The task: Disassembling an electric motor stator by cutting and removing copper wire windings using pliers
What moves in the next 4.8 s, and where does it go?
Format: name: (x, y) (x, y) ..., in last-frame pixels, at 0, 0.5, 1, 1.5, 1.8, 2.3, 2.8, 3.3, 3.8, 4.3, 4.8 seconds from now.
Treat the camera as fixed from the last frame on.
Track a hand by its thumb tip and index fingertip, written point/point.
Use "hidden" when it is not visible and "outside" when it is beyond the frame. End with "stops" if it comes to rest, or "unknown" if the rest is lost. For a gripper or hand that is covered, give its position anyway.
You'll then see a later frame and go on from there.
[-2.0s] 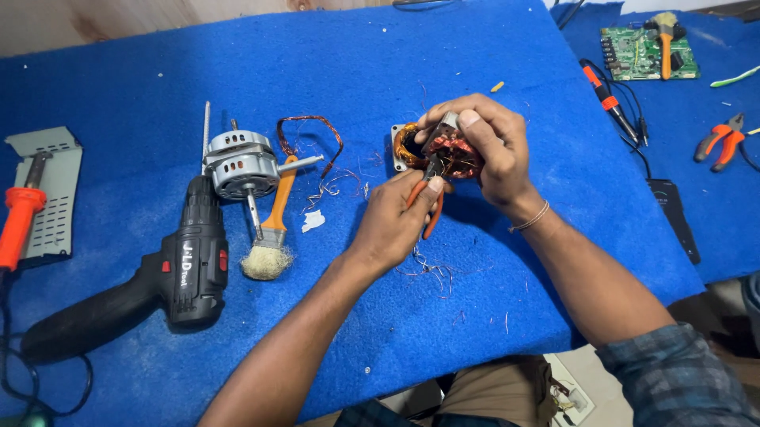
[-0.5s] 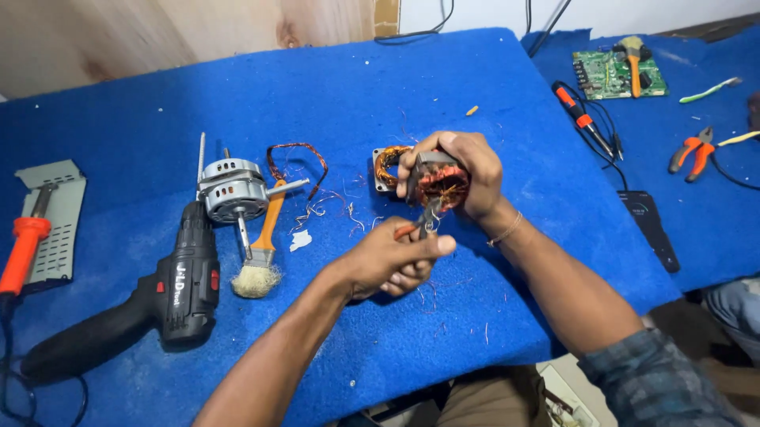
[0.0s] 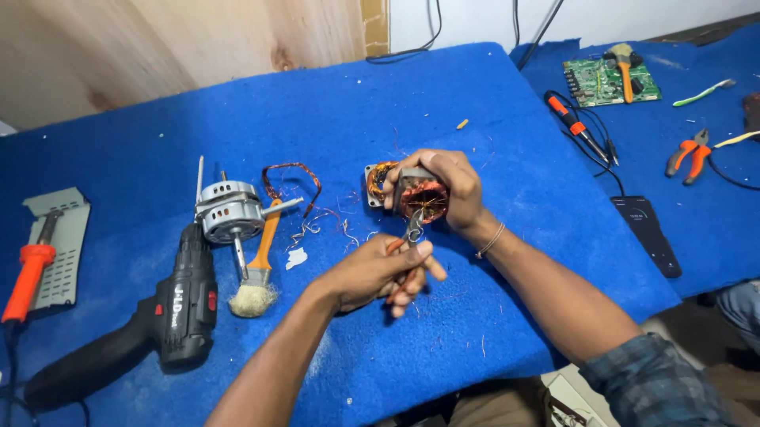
stator with reddish copper windings: (420, 196) (422, 190) (428, 182) (418, 187) (422, 183) (418, 192) (412, 197) (422, 201) (408, 209) (405, 214) (402, 222)
orange-handled cutting pliers: (411, 238) (414, 244) (409, 236) (402, 229) (399, 224) (397, 222) (399, 221) (410, 237) (413, 230) stops
left hand: (433, 245)/(439, 278) (427, 251)/(453, 255) (415, 234)/(447, 235) (409, 221)/(436, 223) (410, 222)/(432, 219) (411, 222)/(433, 227) (427, 222)/(413, 243) (435, 240)/(417, 259) (413, 239)/(399, 242) (397, 244)/(399, 244) (402, 252)/(400, 255)
right hand: (420, 161)/(386, 183) (423, 155)/(393, 172) (434, 143)/(404, 157) (419, 155)/(392, 165) (425, 147)/(397, 161) (415, 158)/(388, 170) (409, 162)/(381, 177) (408, 163)/(385, 185) (394, 178)/(378, 199) (393, 187)/(378, 205) (380, 219)/(382, 218)

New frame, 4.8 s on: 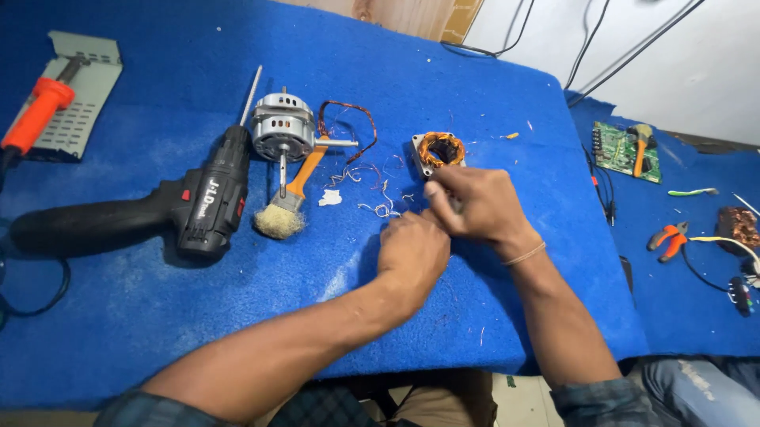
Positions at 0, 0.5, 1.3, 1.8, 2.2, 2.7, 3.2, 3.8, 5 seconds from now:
stator with reddish copper windings: (449, 199) (471, 187) (476, 178) (484, 175) (484, 179) (479, 180) (484, 178) (475, 178) (472, 188)
orange-handled cutting pliers: (451, 212) (453, 211) (458, 222) (457, 221) (442, 199) (439, 199) (440, 197) (439, 201) (441, 204)
left hand: (427, 230)/(422, 232) (442, 220)/(431, 218) (477, 223)/(478, 251) (475, 215)/(491, 229) (462, 203)/(461, 222) (457, 206)/(454, 225) (448, 205)/(433, 226) (446, 211)/(437, 231) (464, 217)/(446, 227)
right hand: (431, 188)/(429, 189) (468, 147)/(437, 164) (492, 135)/(455, 150) (501, 133)/(462, 146) (495, 135)/(459, 149) (488, 137)/(457, 149) (492, 142)/(461, 150) (489, 146)/(464, 151) (476, 152)/(452, 167)

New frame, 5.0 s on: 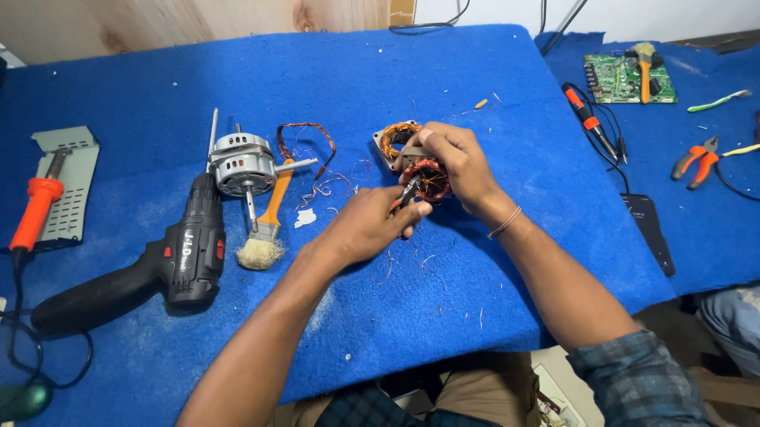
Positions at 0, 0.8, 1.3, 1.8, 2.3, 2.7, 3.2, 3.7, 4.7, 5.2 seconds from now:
orange-handled cutting pliers: (405, 197) (419, 203) (405, 207) (406, 211) (407, 215) (405, 215) (421, 206) (414, 225) (415, 217) (416, 217)
left hand: (429, 205)/(417, 217) (449, 213)/(423, 235) (421, 187)/(435, 214) (420, 193)/(432, 214) (421, 198)/(429, 220) (421, 197)/(426, 223) (433, 210)/(428, 235) (429, 208)/(436, 232) (424, 192)/(457, 224) (424, 190)/(454, 225)

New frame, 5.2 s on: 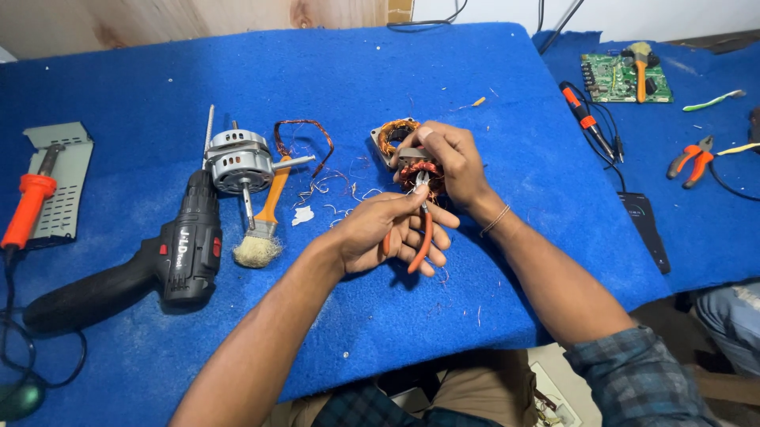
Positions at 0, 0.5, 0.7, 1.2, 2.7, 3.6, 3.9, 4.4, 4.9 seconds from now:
orange-handled cutting pliers: (417, 215) (415, 210) (417, 207) (423, 218) (377, 173) (425, 233) (430, 242) (431, 234) (435, 210)
left hand: (425, 187)/(454, 223) (438, 193)/(434, 234) (446, 214)/(427, 246) (450, 233)/(427, 263) (394, 182)/(390, 204) (441, 214)/(464, 255) (446, 223)/(471, 267) (445, 217)/(474, 260) (444, 205)/(450, 242)
right hand: (412, 140)/(388, 155) (407, 143)/(383, 163) (410, 148)/(388, 170) (408, 157)/(389, 178) (433, 120)/(403, 140) (444, 127)/(410, 147) (443, 131)/(411, 150) (446, 133)/(416, 149) (448, 126)/(419, 142)

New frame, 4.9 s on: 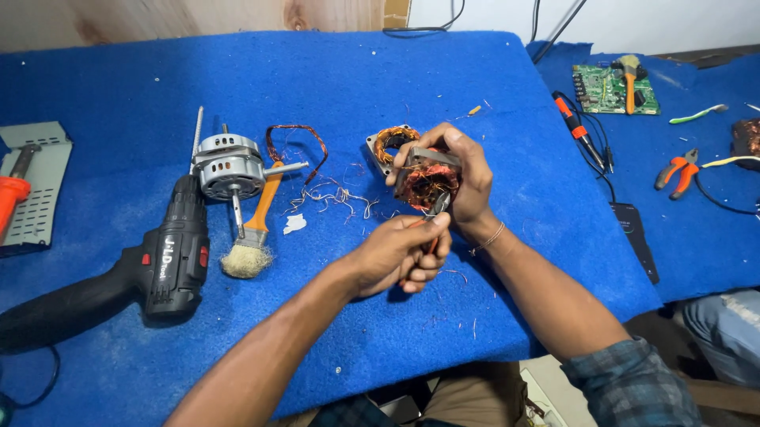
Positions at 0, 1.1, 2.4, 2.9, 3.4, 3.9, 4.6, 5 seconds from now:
stator with reddish copper windings: (429, 181) (427, 169) (417, 174) (421, 169) (455, 152) (449, 154) (443, 160) (435, 167)
orange-handled cutting pliers: (432, 221) (396, 198) (390, 195) (372, 182) (414, 205) (438, 221) (443, 230) (443, 231)
left hand: (442, 215)/(447, 253) (437, 201)/(423, 195) (429, 194)/(428, 193) (414, 180)/(421, 182) (438, 206)/(440, 206) (465, 222)/(454, 250) (459, 221)/(481, 228) (459, 223)/(481, 231)
right hand: (449, 136)/(418, 151) (453, 132)/(409, 148) (435, 131)/(394, 144) (442, 148)/(408, 142) (489, 117)/(454, 111) (484, 128)/(446, 120) (481, 143)/(438, 130) (470, 148)/(426, 134)

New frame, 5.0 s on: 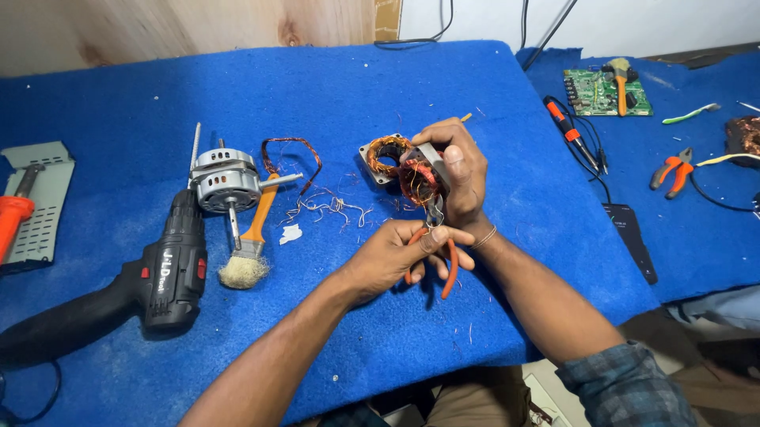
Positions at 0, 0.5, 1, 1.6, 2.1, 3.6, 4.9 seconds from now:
orange-handled cutting pliers: (433, 237) (425, 229) (422, 231) (385, 202) (382, 199) (434, 233) (435, 239)
left hand: (448, 229)/(471, 236) (437, 218)/(452, 234) (445, 248)/(431, 262) (425, 203)/(410, 203) (408, 202)/(403, 202) (442, 218)/(458, 218) (438, 219)/(462, 235)
right hand: (455, 156)/(414, 144) (452, 151)/(411, 144) (447, 154)/(394, 158) (456, 133)/(414, 140) (441, 143)/(402, 147) (471, 124)/(427, 130) (457, 135)/(414, 143)

